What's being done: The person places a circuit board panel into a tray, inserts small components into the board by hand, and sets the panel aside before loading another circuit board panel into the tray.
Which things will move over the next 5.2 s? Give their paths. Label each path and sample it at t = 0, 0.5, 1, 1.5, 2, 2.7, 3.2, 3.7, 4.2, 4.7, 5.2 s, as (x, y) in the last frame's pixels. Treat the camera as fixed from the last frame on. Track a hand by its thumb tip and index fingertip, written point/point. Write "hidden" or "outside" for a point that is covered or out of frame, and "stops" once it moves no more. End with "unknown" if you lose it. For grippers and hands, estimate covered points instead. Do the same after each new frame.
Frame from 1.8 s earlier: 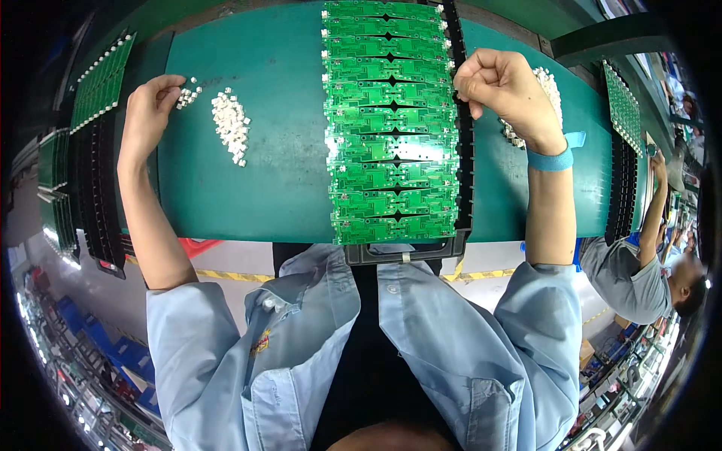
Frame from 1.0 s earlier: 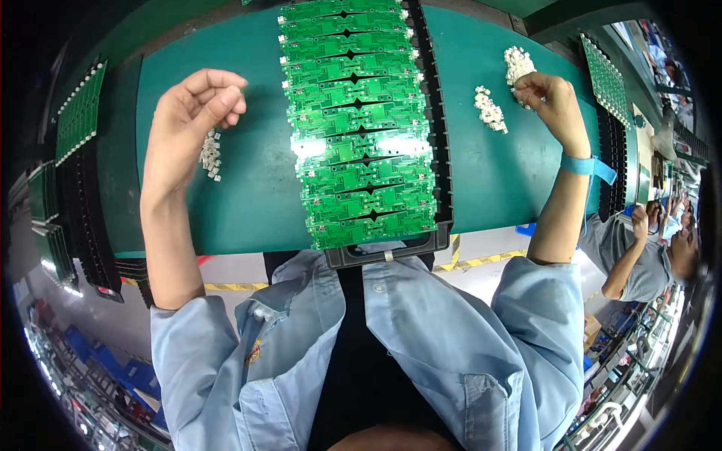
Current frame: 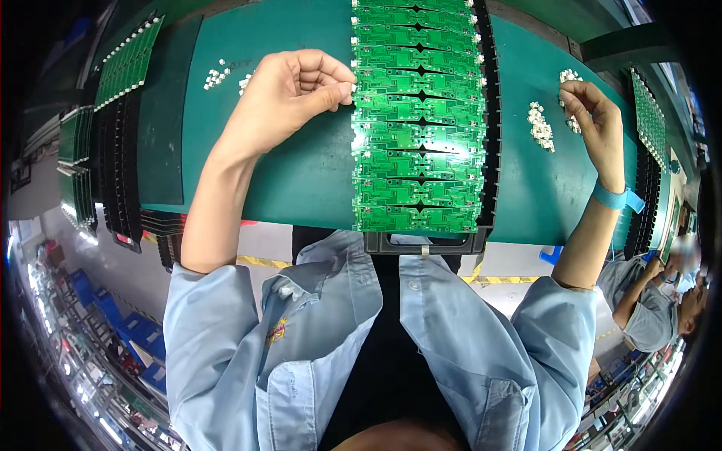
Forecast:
small white connector: (562, 87) (559, 87) (544, 85) (505, 81) (497, 96) (489, 106) stops
small white connector: hidden hidden hidden hidden (228, 47) (257, 50) (285, 61) (323, 76) (327, 92) (350, 107) (352, 113)
small white connector: hidden hidden hidden hidden hidden hidden hidden hidden hidden (577, 112) (571, 98)
left hand: (346, 92)/(352, 88) (345, 93)/(349, 89) (337, 88)/(342, 85) (217, 65)/(217, 60) (225, 51)/(225, 44) (259, 57)/(261, 43) (289, 72)/(296, 57) (324, 85)/(334, 70) (327, 96)/(335, 86) (339, 114)/(345, 104) (340, 119)/(344, 109)
right hand: (564, 99)/(560, 87) (561, 95)/(557, 86) (548, 93)/(541, 83) (515, 87)/(504, 79) (505, 99)/(495, 90) (498, 109)/(493, 105) (503, 107)/(501, 105) (515, 101)/(513, 94) (576, 123)/(575, 117) (578, 120)/(576, 113) (575, 108)/(572, 97)

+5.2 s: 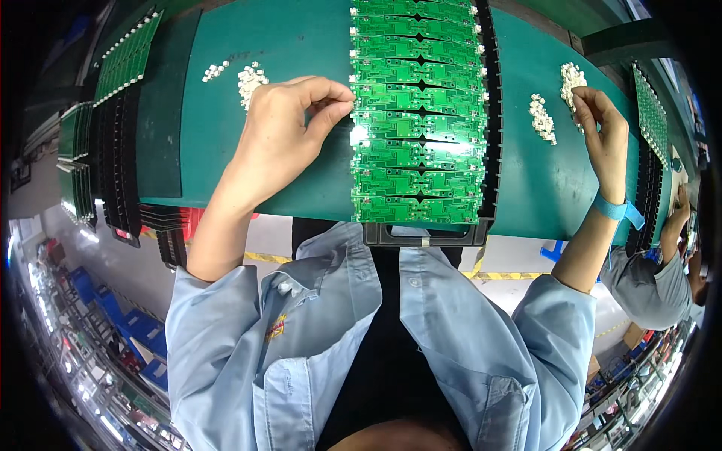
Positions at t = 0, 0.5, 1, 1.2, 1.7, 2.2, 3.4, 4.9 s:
small white connector: (573, 91) (564, 88) (532, 89) (524, 94) (510, 99) (494, 117) (488, 118) (488, 118)
small white connector: hidden hidden hidden hidden hidden (204, 76) (326, 100) (354, 125)
small white connector: hidden hidden hidden hidden hidden hidden (587, 112) (519, 126)
left hand: (340, 109)/(344, 100) (344, 107)/(350, 99) (328, 100)/(331, 89) (208, 71)/(209, 62) (200, 83)/(199, 78) (197, 83)/(196, 79) (323, 104)/(331, 92) (338, 129)/(345, 122)
right hand: (577, 102)/(574, 91) (566, 99)/(563, 89) (536, 97)/(533, 88) (531, 99)/(525, 91) (520, 100)/(509, 94) (504, 116)/(497, 116) (583, 118)/(585, 115) (526, 138)/(520, 121)

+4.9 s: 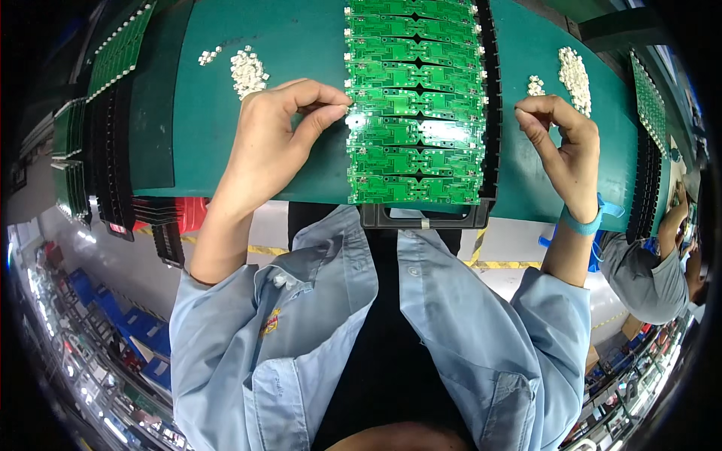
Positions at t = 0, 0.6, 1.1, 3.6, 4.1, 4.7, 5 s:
small white connector: (517, 108) (518, 113) (524, 112) (480, 120) stops
small white connector: hidden hidden hidden (271, 63) (306, 87) (334, 120) (343, 133)
left hand: (333, 112)/(340, 104) (338, 117)/(342, 109) (216, 48)/(215, 43) (269, 69)/(273, 59) (309, 95)/(313, 76) (328, 132)/(334, 118) (327, 141)/(333, 131)
right hand: (524, 121)/(518, 104) (521, 122)/(517, 112) (522, 121)/(518, 112) (488, 123)/(496, 131) (597, 111)/(600, 107) (587, 114)/(589, 113) (592, 115)/(591, 112)

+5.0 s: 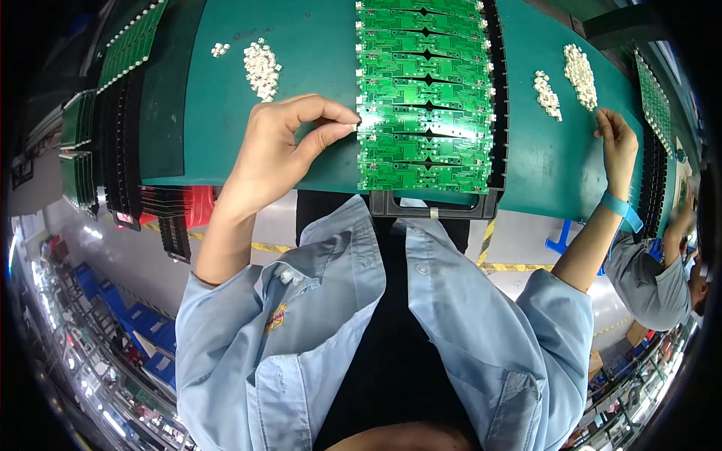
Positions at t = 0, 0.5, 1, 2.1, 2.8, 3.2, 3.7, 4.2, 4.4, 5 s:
small white connector: (597, 110) (583, 102) (538, 109) (499, 135) (494, 138) (492, 140) (491, 129) stops
small white connector: hidden hidden hidden (221, 36) (281, 41) (316, 72) (332, 112) (360, 138) stops
small white connector: hidden hidden hidden hidden hidden hidden hidden (592, 96) (587, 93) (558, 104)
left hand: (341, 133)/(347, 124) (344, 132)/(349, 123) (345, 130)/(353, 120) (218, 37)/(217, 37) (277, 47)/(279, 38) (315, 75)/(322, 64) (327, 114)/(334, 101) (343, 145)/(351, 135) (341, 146)/(349, 135) (347, 152)/(352, 140)
right hand: (599, 116)/(598, 113) (586, 107)/(580, 98) (543, 109)/(537, 100) (502, 136)/(498, 136) (501, 140)/(497, 137) (498, 145)/(496, 138) (594, 108)/(596, 102) (591, 102)/(592, 97) (588, 100)/(587, 95) (564, 110)/(560, 101)

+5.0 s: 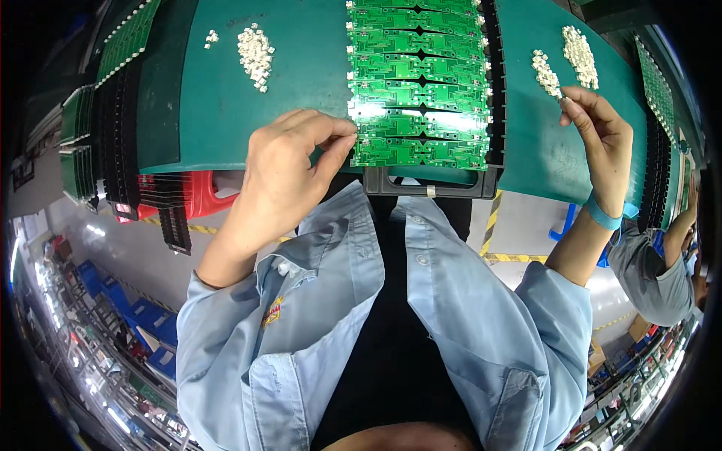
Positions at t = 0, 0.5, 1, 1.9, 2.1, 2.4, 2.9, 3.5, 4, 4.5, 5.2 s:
small white connector: (562, 98) (513, 137) (490, 140) (491, 138) (487, 131) (484, 126) (484, 126) (484, 126) (484, 126) hidden hidden
small white connector: hidden hidden (208, 41) (304, 84) (328, 101) (358, 131) (353, 133) (348, 134) (344, 140) hidden hidden
left hand: (341, 146)/(346, 134) (205, 46)/(201, 42) (204, 46)/(200, 45) (295, 86)/(303, 73) (316, 104)/(323, 93) (340, 135)/(346, 127) (337, 143)/(345, 134) (333, 143)/(342, 138) (318, 106)/(319, 87) outside outside
right hand: (568, 104)/(564, 94) (520, 142)/(516, 132) (505, 147)/(499, 140) (507, 141)/(504, 138) (507, 138)/(501, 130) (517, 121)/(519, 112) (531, 110)/(534, 107) (527, 112)/(529, 108) (503, 171)/(497, 156) (451, 194)/(417, 168) (444, 190)/(410, 169)

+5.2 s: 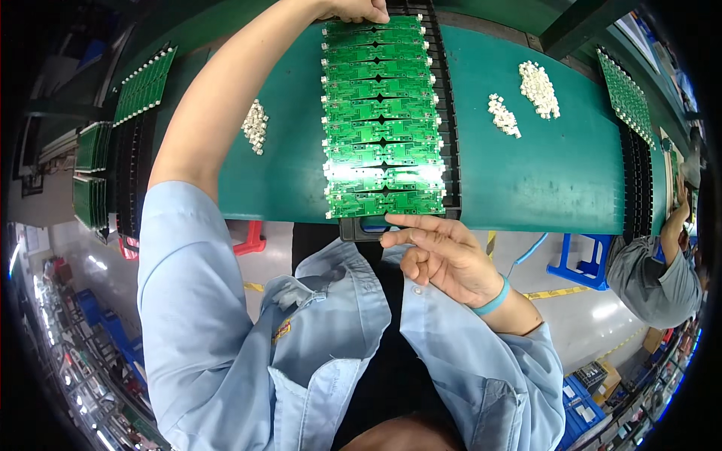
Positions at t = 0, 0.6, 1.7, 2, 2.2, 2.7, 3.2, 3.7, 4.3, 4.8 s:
green circuit board panel: (380, 105) (376, 100) (356, 104) outside outside (180, 57) (188, 63) stops
left hand: (377, 24)/(374, 29) (368, 14)/(365, 19) outside/(255, 10) outside/(162, 9) (140, 11)/(135, 25) (139, 46)/(136, 57) (147, 52)/(144, 61) (152, 56)/(149, 64) (153, 62)/(150, 69) (155, 66)/(150, 73)
right hand: (417, 234)/(389, 219) (424, 237)/(396, 222) (491, 219)/(468, 229) outside outside (242, 21)/(244, 23) (237, 42)/(240, 42) (235, 46)/(239, 46) stops

